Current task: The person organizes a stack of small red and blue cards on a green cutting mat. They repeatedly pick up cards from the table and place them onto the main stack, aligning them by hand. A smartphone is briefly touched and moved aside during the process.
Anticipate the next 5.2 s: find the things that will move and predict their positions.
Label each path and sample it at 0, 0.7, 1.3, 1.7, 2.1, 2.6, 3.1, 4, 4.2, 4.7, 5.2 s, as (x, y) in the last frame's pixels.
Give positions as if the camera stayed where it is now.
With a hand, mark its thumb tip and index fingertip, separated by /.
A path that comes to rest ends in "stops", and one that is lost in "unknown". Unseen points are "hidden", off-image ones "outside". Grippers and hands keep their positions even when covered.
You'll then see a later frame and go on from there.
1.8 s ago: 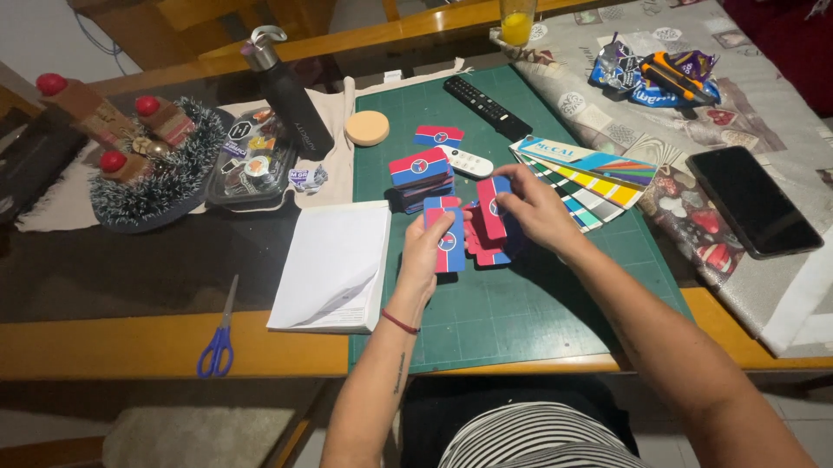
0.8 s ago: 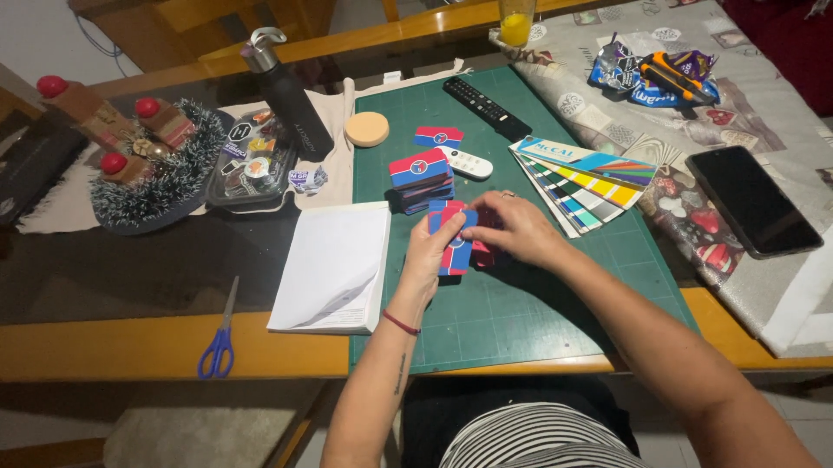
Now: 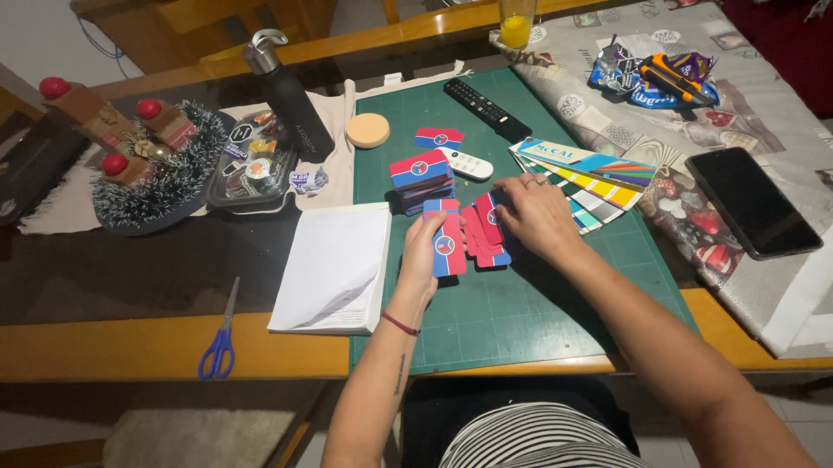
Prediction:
red and blue card: hidden (462, 226) (493, 216) hidden hidden hidden hidden hidden hidden hidden hidden
red and blue card: hidden hidden hidden hidden (463, 243) (475, 214) (491, 223) hidden hidden hidden hidden
red and blue card: hidden hidden hidden hidden hidden hidden hidden (466, 218) (489, 199) (491, 226) hidden
left hand: (443, 211)/(453, 215) (463, 215)/(463, 220) (451, 209)/(455, 215) (465, 217)/(460, 218) (480, 231)/(467, 218) (464, 214)/(454, 211) (444, 210)/(452, 214) (459, 214)/(459, 214) (448, 215)/(452, 215) (458, 215)/(457, 210) (461, 214)/(456, 212)
right hand: (498, 209)/(498, 185) (468, 231)/(475, 201) (498, 213)/(495, 184) (469, 221)/(472, 202) (470, 220)/(481, 222) (491, 194)/(484, 187) (495, 195)/(496, 187) (471, 219)/(482, 210) (488, 195)/(486, 185) (483, 211)/(490, 193) (471, 218)/(477, 219)

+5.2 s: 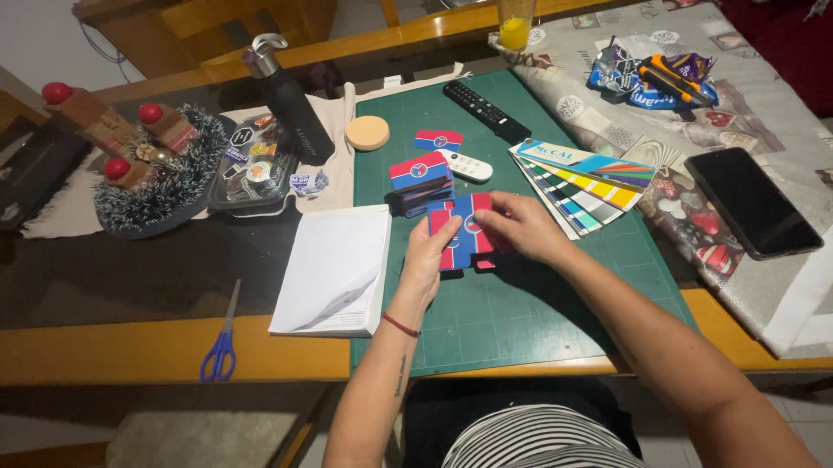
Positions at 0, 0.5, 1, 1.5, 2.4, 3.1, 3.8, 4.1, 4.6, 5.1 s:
red and blue card: (474, 224) (492, 224) hidden hidden hidden hidden hidden hidden hidden hidden
red and blue card: hidden hidden hidden hidden (466, 229) (495, 216) hidden hidden hidden hidden
red and blue card: hidden hidden hidden hidden hidden hidden (459, 237) (477, 216) (488, 224) hidden
right hand: (472, 220)/(477, 221) (493, 214)/(496, 191) (459, 246)/(472, 213) (484, 206)/(487, 208) (481, 210)/(477, 207) (502, 189)/(494, 186) (472, 223)/(479, 220) (486, 199)/(483, 189) (497, 200)/(500, 187) (469, 222)/(473, 217)

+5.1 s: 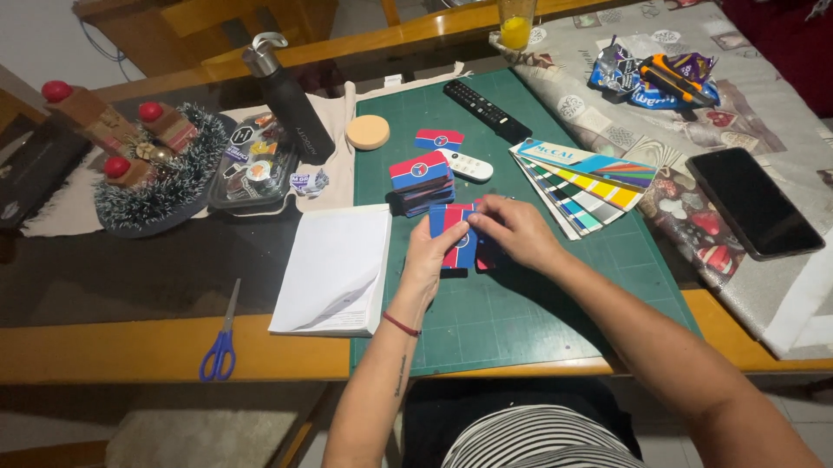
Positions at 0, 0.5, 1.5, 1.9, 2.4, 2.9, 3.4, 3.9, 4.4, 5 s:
red and blue card: (461, 237) (492, 213) hidden hidden hidden hidden hidden hidden hidden hidden
red and blue card: hidden hidden (466, 226) (493, 223) hidden hidden hidden hidden hidden hidden
red and blue card: hidden hidden hidden hidden (463, 234) (483, 211) (492, 227) hidden hidden hidden
red and blue card: hidden hidden hidden hidden hidden hidden hidden (465, 230) (495, 221) hidden
left hand: (466, 223)/(458, 215) (451, 217)/(449, 211) (463, 219)/(458, 214) (451, 216)/(452, 209) (468, 223)/(461, 217) (454, 215)/(451, 207) (459, 219)/(458, 212) (469, 221)/(461, 213) (446, 216)/(446, 205) (469, 225)/(465, 216)
right hand: (469, 221)/(474, 216) (500, 191)/(491, 183) (478, 208)/(475, 207) (496, 200)/(488, 190) (472, 212)/(480, 210) (491, 197)/(481, 185) (489, 206)/(498, 196) (473, 217)/(476, 217) (496, 204)/(491, 191) (467, 228)/(477, 222)

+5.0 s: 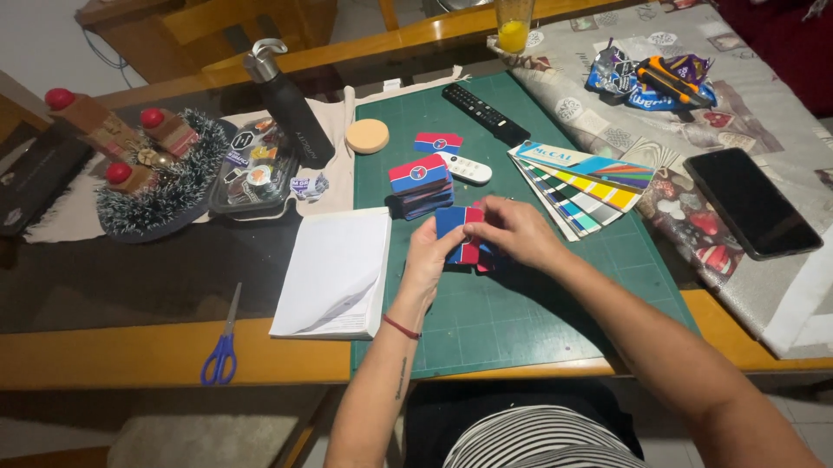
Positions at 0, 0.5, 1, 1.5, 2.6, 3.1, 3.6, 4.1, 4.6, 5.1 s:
red and blue card: (465, 235) (496, 214) hidden hidden hidden hidden hidden hidden hidden hidden
red and blue card: hidden hidden (462, 234) (492, 205) hidden hidden hidden hidden hidden hidden
red and blue card: hidden hidden hidden hidden (489, 203) (492, 228) hidden hidden hidden hidden
left hand: (469, 227)/(465, 218) (449, 217)/(449, 211) (468, 225)/(464, 219) (455, 217)/(452, 215) (442, 210)/(447, 206) (443, 214)/(451, 204) (456, 219)/(466, 211) (468, 228)/(460, 219) (477, 234)/(470, 217) (484, 236)/(478, 220)
right hand: (466, 229)/(476, 224) (496, 201)/(494, 182) (472, 215)/(481, 211) (496, 195)/(490, 180) (499, 189)/(488, 179) (488, 201)/(494, 196) (474, 223)/(486, 224) (500, 210)/(509, 194) (448, 138)/(454, 121) (430, 151)/(443, 132)

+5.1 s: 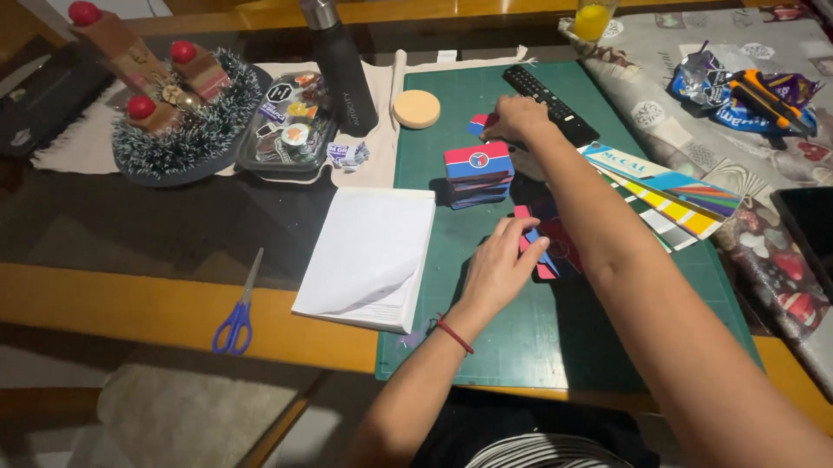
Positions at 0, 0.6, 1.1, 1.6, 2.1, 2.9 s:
pair of red and blue cards: (487, 126) (488, 125) (495, 111) (522, 220) (537, 244) (512, 221)
left hand: (545, 243)/(539, 223) (545, 242)/(535, 225) (539, 239)/(532, 224) (507, 217)/(509, 212) (533, 222)/(527, 230) (491, 211)/(494, 204)
right hand: (481, 136)/(498, 118) (479, 144)/(502, 114) (494, 121)/(504, 111) (524, 205)/(532, 232) (532, 221)/(543, 215) (559, 189)/(553, 187)

